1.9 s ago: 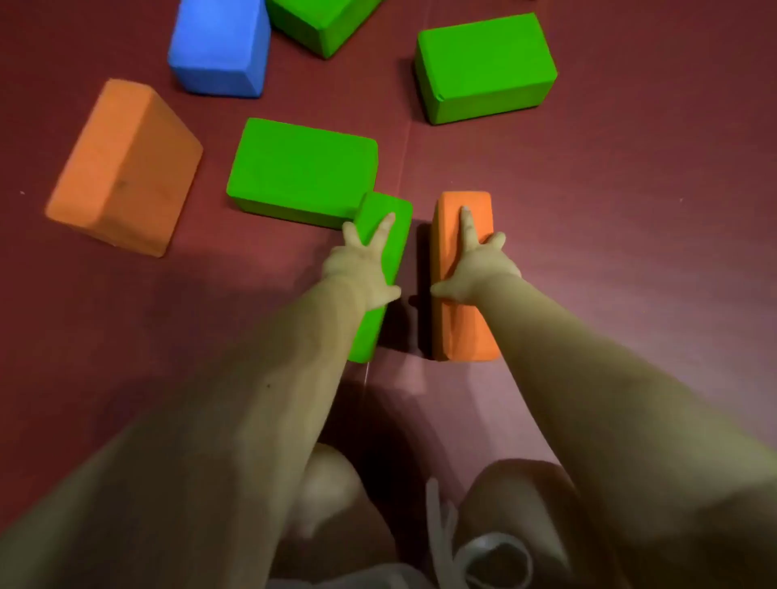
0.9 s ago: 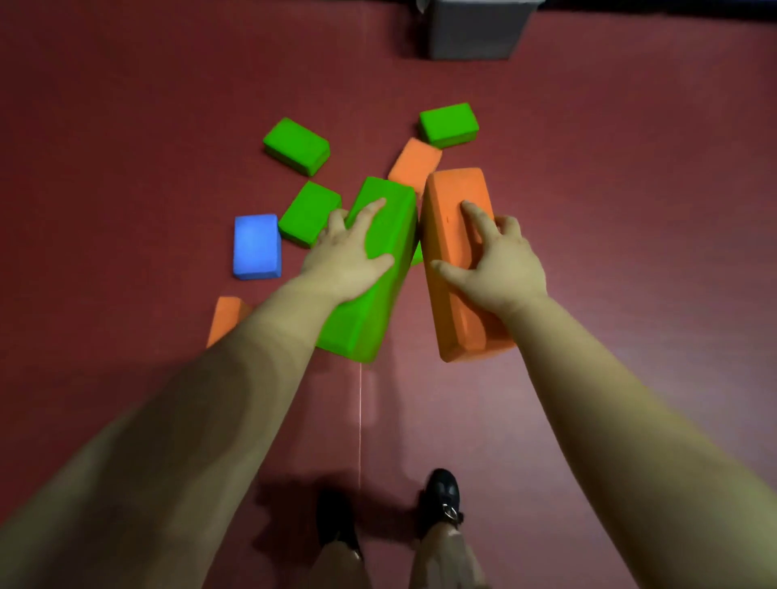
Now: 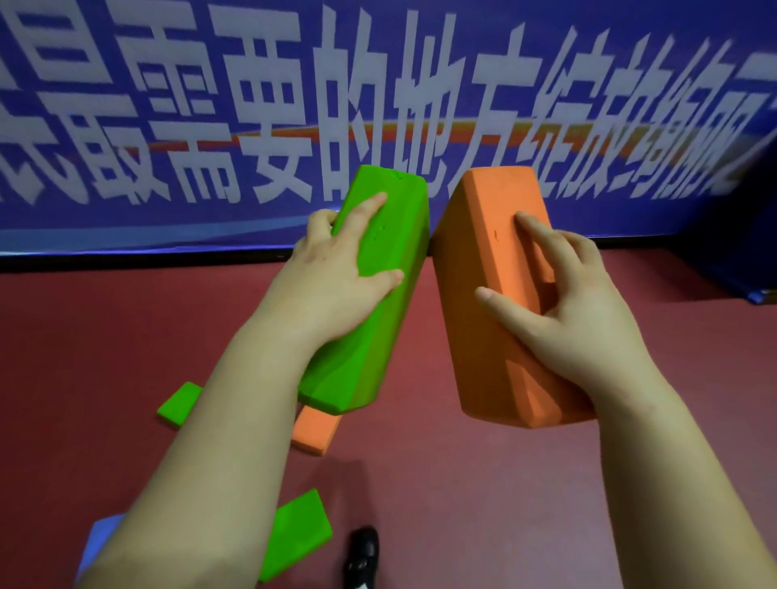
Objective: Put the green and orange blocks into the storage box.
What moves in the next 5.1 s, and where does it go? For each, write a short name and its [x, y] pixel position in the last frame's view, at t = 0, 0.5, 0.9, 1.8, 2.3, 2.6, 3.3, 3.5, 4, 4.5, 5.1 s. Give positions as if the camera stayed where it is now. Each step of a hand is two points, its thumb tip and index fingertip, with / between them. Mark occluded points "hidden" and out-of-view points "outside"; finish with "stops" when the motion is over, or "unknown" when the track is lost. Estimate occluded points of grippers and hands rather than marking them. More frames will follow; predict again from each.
green foam block: [367, 289] [418, 127] [434, 99] [374, 154] [356, 209] [354, 233] [346, 266] [344, 265] [343, 265] [347, 258] [347, 258]
orange foam block: [506, 298] [478, 148] [469, 116] [397, 160] [379, 210] [374, 235] [359, 268] stops
left hand: [404, 265]/[385, 179] [431, 134]/[423, 97] [439, 105]/[429, 78] [380, 149]/[369, 139] [362, 202]/[352, 194] [360, 228]/[351, 219] [351, 261]/[341, 253] [349, 261]/[340, 253] [347, 259]/[340, 252] [363, 197]/[360, 193] [335, 132]/[321, 127]
right hand: [485, 289]/[528, 203] [467, 134]/[486, 97] [461, 107]/[471, 81] [391, 147]/[391, 137] [370, 196]/[373, 189] [366, 224]/[369, 217] [351, 261]/[357, 253] [350, 261]/[357, 254] [354, 263]/[356, 255] [366, 194]/[365, 188] [346, 135]/[332, 127]

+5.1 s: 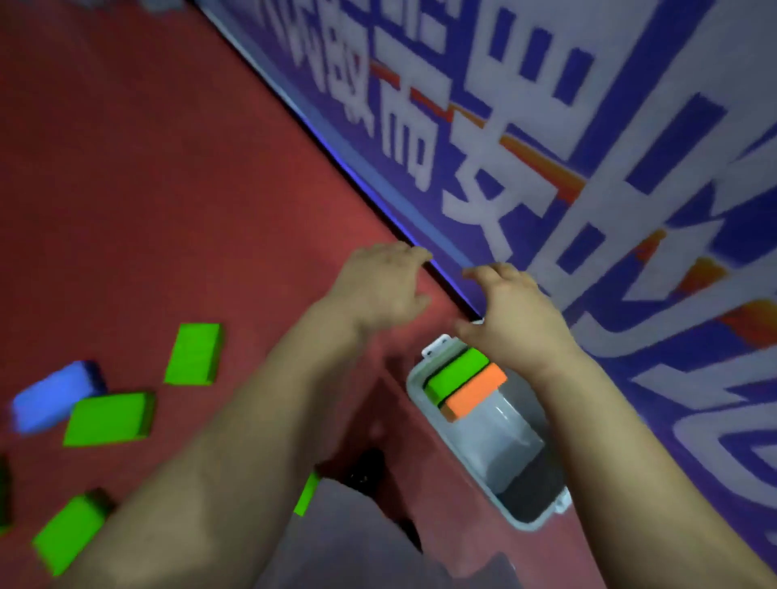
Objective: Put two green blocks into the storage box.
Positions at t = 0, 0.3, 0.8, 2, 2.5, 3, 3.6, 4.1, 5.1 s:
green foam block: hidden outside outside outside outside outside outside outside [1, 503]
green foam block: [70, 532] [70, 532] [70, 532] [70, 532] [70, 532] [70, 532] [70, 532] [70, 532] [73, 555]
left hand: [434, 294]/[432, 245] [93, 415]/[59, 344] outside outside outside outside outside outside outside
right hand: [449, 325]/[459, 268] [136, 447]/[124, 359] outside outside outside outside outside outside [44, 539]/[82, 494]

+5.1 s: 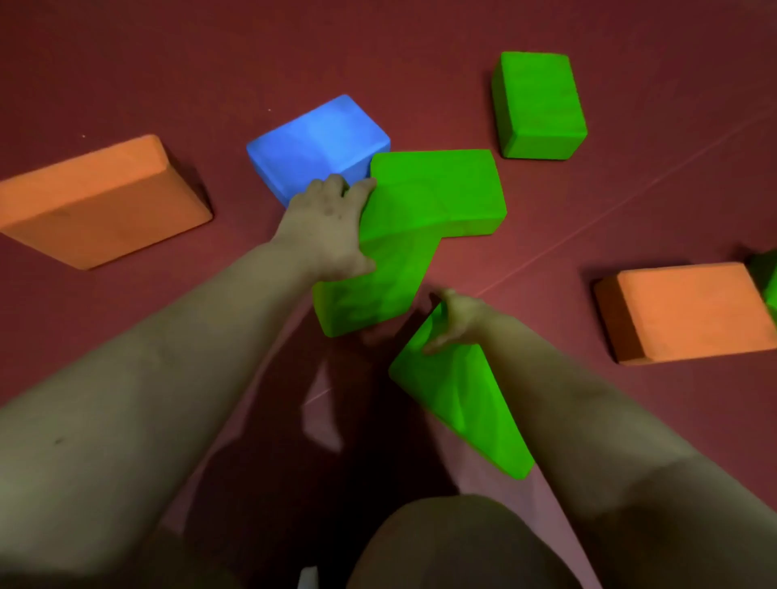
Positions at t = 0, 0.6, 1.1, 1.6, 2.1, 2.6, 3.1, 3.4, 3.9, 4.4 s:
green foam block: [379, 261] [348, 226] [177, 79] hidden hidden hidden hidden hidden hidden outside
green foam block: [463, 389] [467, 340] [421, 152] hidden hidden hidden hidden hidden hidden outside
left hand: [373, 262]/[367, 174] [355, 221]/[318, 147] [226, 28]/outside unknown
right hand: [422, 354]/[439, 293] [432, 280]/[453, 248] [378, 29]/outside unknown

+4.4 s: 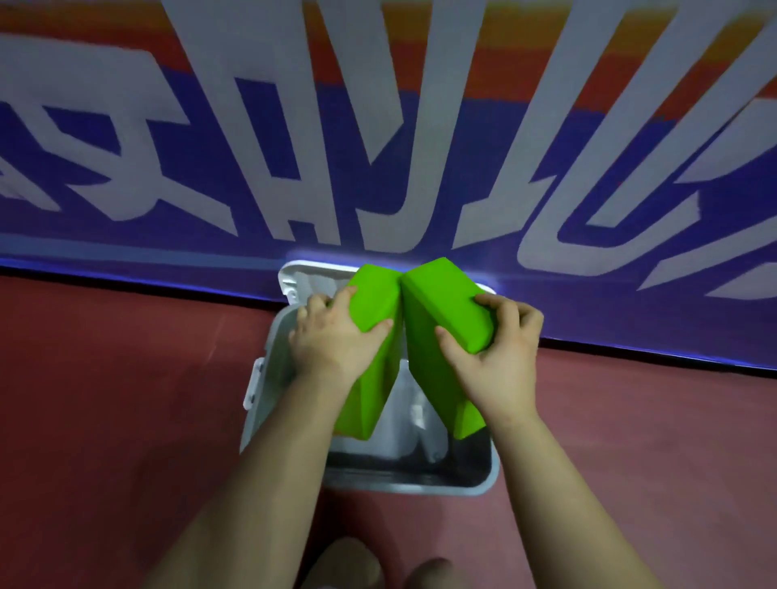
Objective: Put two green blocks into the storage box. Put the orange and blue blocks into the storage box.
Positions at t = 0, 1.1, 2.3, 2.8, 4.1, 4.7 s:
green foam block: [370, 350] [389, 395] [369, 391] [373, 398] [373, 398] hidden
green foam block: [446, 344] [421, 389] [397, 393] [402, 397] [402, 397] hidden
left hand: [389, 315]/[350, 281] [402, 387]/[377, 366] [379, 368]/[362, 346] [386, 369]/[379, 343] unknown
right hand: [439, 334]/[474, 300] [410, 397]/[446, 362] [394, 366]/[419, 353] [396, 375]/[417, 348] unknown

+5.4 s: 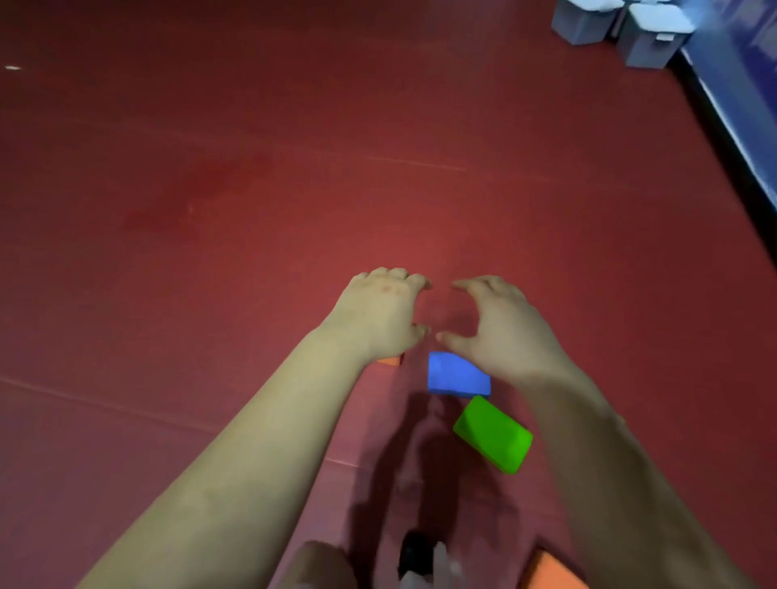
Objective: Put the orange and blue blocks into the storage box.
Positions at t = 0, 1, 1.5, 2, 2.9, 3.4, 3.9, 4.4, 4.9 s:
orange foam block: [390, 361] [390, 361] [385, 341] [394, 344] [402, 335] [459, 260] [626, 246] outside hidden
blue foam block: [458, 374] [458, 374] [458, 374] [454, 373] [453, 366] [503, 298] [658, 362] hidden hidden
left hand: [430, 325]/[429, 276] [386, 343]/[392, 323] [404, 350]/[407, 330] [420, 350]/[418, 328] [423, 337]/[412, 317] [478, 260]/[459, 230] [653, 205]/[685, 147] unknown
right hand: [435, 334]/[452, 281] [392, 343]/[402, 327] [407, 345]/[417, 334] [427, 360]/[429, 349] [444, 347]/[462, 340] [495, 272]/[534, 274] [713, 261]/outside unknown

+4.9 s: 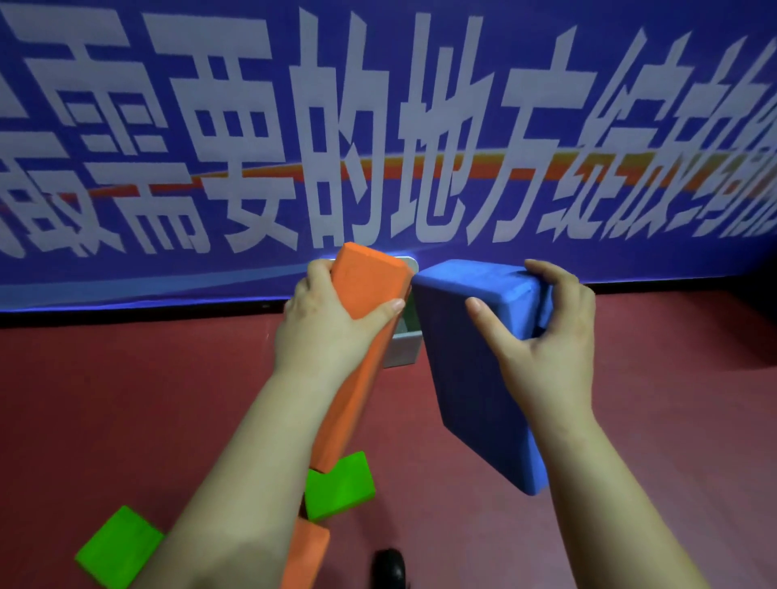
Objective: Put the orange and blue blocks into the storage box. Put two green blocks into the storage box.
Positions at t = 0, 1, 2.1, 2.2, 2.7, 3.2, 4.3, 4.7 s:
orange foam block: [354, 350] [385, 186] [363, 336] [363, 336] [363, 336] hidden hidden hidden
blue foam block: [483, 364] [422, 172] [381, 222] [381, 222] hidden hidden hidden hidden
left hand: [401, 297]/[336, 263] [389, 178]/[361, 175] [361, 148]/[349, 136] [352, 148]/[336, 136] [302, 230]/[259, 225] [170, 569]/outside outside outside
right hand: [475, 305]/[524, 262] [412, 168]/[424, 156] [366, 147]/[363, 133] [361, 149]/[353, 134] [315, 230]/[276, 213] [191, 530]/[106, 520] outside outside

